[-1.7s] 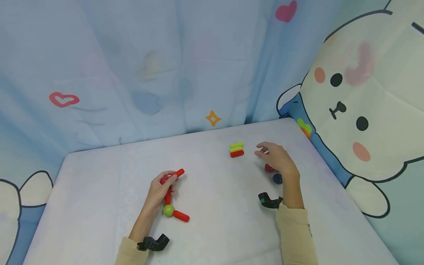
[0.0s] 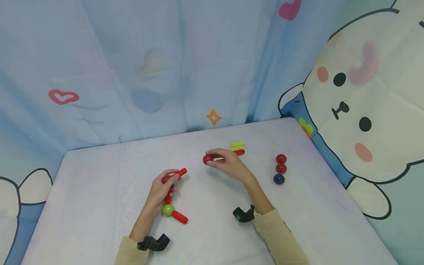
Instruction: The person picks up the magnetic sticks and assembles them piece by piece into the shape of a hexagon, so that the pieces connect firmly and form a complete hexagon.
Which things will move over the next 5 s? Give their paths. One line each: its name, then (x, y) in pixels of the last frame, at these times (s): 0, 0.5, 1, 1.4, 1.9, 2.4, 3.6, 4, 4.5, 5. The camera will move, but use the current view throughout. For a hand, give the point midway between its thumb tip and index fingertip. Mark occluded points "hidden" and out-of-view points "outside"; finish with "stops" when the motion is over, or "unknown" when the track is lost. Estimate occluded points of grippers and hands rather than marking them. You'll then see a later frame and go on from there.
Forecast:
magnetic stick and ball assembly: (168, 198) (168, 199) (170, 200) (168, 202) (165, 208) (164, 207) (160, 209) stops
red magnetic ball: (208, 159) (195, 168) (192, 170) (190, 172) (186, 177) (181, 174) (175, 174) (174, 176) stops
red magnetic stick: (239, 152) (239, 152) (239, 152) (239, 152) (239, 152) (239, 152) (238, 154) (237, 155) (235, 157) (233, 159)
right hand: (220, 158) (206, 166) (205, 167) (205, 170) (203, 174) (208, 171) (249, 154) (250, 156) (248, 158) (245, 160)

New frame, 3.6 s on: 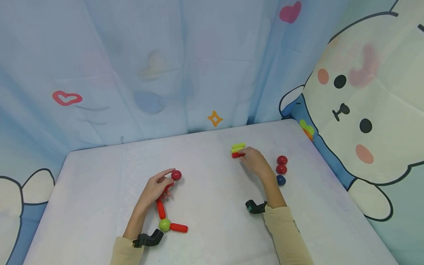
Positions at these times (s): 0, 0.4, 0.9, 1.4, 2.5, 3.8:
red magnetic ball: (176, 175) (175, 177) (175, 177) (175, 178) (177, 178) (161, 181)
red magnetic stick: (239, 155) (238, 156) (236, 159) (234, 161) (189, 181) (174, 178)
right hand: (250, 155) (251, 157) (249, 159) (246, 161) (203, 181) (214, 170)

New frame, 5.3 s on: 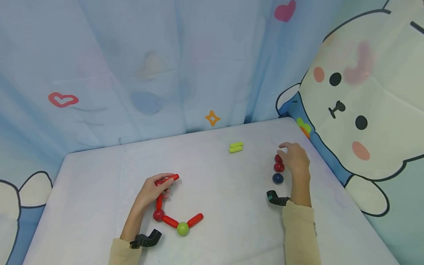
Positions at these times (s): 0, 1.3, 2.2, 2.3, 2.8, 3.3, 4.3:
red magnetic ball: (160, 183) (160, 183) (161, 183) (161, 183) (162, 184) (159, 183) (149, 195)
red magnetic stick: (172, 178) (173, 178) (175, 177) (175, 178) (176, 179) (173, 179) (158, 184)
red magnetic ball: (279, 158) (279, 154) (207, 160) (199, 166) (186, 174) (184, 174) (167, 174)
left hand: (186, 177) (187, 177) (189, 175) (189, 176) (190, 176) (186, 176) (176, 171)
right hand: (288, 149) (284, 150) (217, 158) (210, 163) (198, 172) (199, 172) (202, 173)

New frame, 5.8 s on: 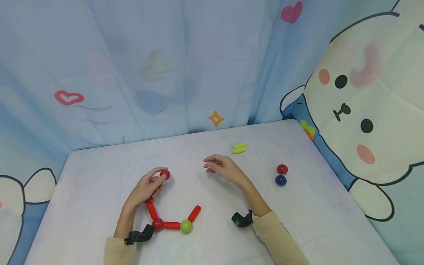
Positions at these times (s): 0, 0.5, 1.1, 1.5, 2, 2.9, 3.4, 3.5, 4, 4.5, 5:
red magnetic stick: (156, 191) (157, 191) (157, 191) (157, 191) (157, 191) (158, 191) (158, 191) (158, 191) (163, 192) (167, 193) (163, 194)
red magnetic ball: (165, 174) (166, 175) (166, 175) (166, 175) (166, 175) (167, 176) (167, 175) (167, 175) (172, 177) (177, 179) (173, 178)
yellow-green magnetic stick: (239, 150) (239, 150) (239, 150) (237, 153) (237, 156) (240, 158) (233, 154) (227, 154) (192, 176) (188, 181) (185, 182)
left hand: (180, 172) (181, 171) (181, 172) (181, 172) (181, 172) (181, 172) (181, 172) (182, 172) (187, 174) stops
right hand: (218, 162) (235, 152) (241, 152) (243, 154) (248, 154) (251, 157) (242, 154) (236, 155) (204, 176) (199, 181) (204, 178)

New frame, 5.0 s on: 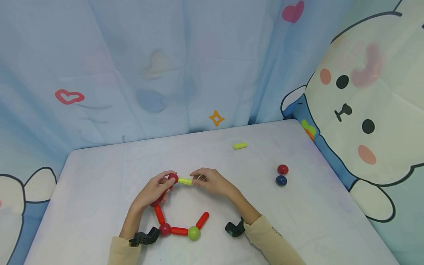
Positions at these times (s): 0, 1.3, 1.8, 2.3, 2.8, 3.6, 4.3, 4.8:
red magnetic ball: (173, 178) (163, 182) stops
yellow-green magnetic stick: (185, 182) (175, 178) stops
red magnetic ball: (283, 169) (283, 169) (283, 169) (283, 169) (283, 169) (284, 168) (236, 156) (191, 176)
right hand: (204, 178) (218, 165) (233, 155) (254, 151) (290, 152) (288, 167) (245, 155) (202, 175)

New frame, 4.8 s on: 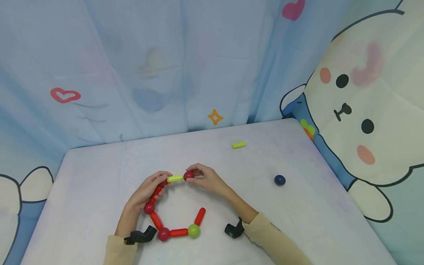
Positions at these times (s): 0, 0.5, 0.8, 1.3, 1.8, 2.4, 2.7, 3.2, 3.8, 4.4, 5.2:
magnetic stick and ball assembly: (161, 226) (161, 226) (160, 226) (158, 228) (157, 229) (155, 233) (155, 237) (155, 238) (155, 238) (157, 238) (160, 239)
red magnetic ball: (150, 208) (150, 209) (148, 209) (147, 211) (145, 213) (140, 221) (139, 225) hidden hidden hidden hidden
red magnetic stick: (156, 194) (156, 195) (155, 195) (153, 198) (148, 199) (140, 208) (137, 212) (136, 213) (136, 213) (138, 213) (140, 214)
red magnetic ball: (163, 183) (164, 183) (162, 184) (159, 187) (152, 186) (141, 194) (137, 198) (135, 202) hidden hidden hidden
yellow-green magnetic stick: (175, 179) (175, 179) (174, 179) (172, 183) (166, 179) (153, 185) (150, 190) (145, 195) hidden hidden hidden
red magnetic ball: (189, 176) (189, 177) (187, 177) (184, 180) (177, 174) (165, 177) (162, 182) (160, 184) (158, 184) (162, 182) (164, 183)
left hand: (183, 175) (184, 176) (183, 176) (182, 178) (177, 174) (168, 175) (168, 180) (171, 183) (174, 182) (176, 182) (178, 182)
right hand: (200, 174) (201, 176) (200, 176) (199, 178) (205, 172) (208, 170) (210, 169) (214, 165) (220, 160) (225, 156) (248, 145)

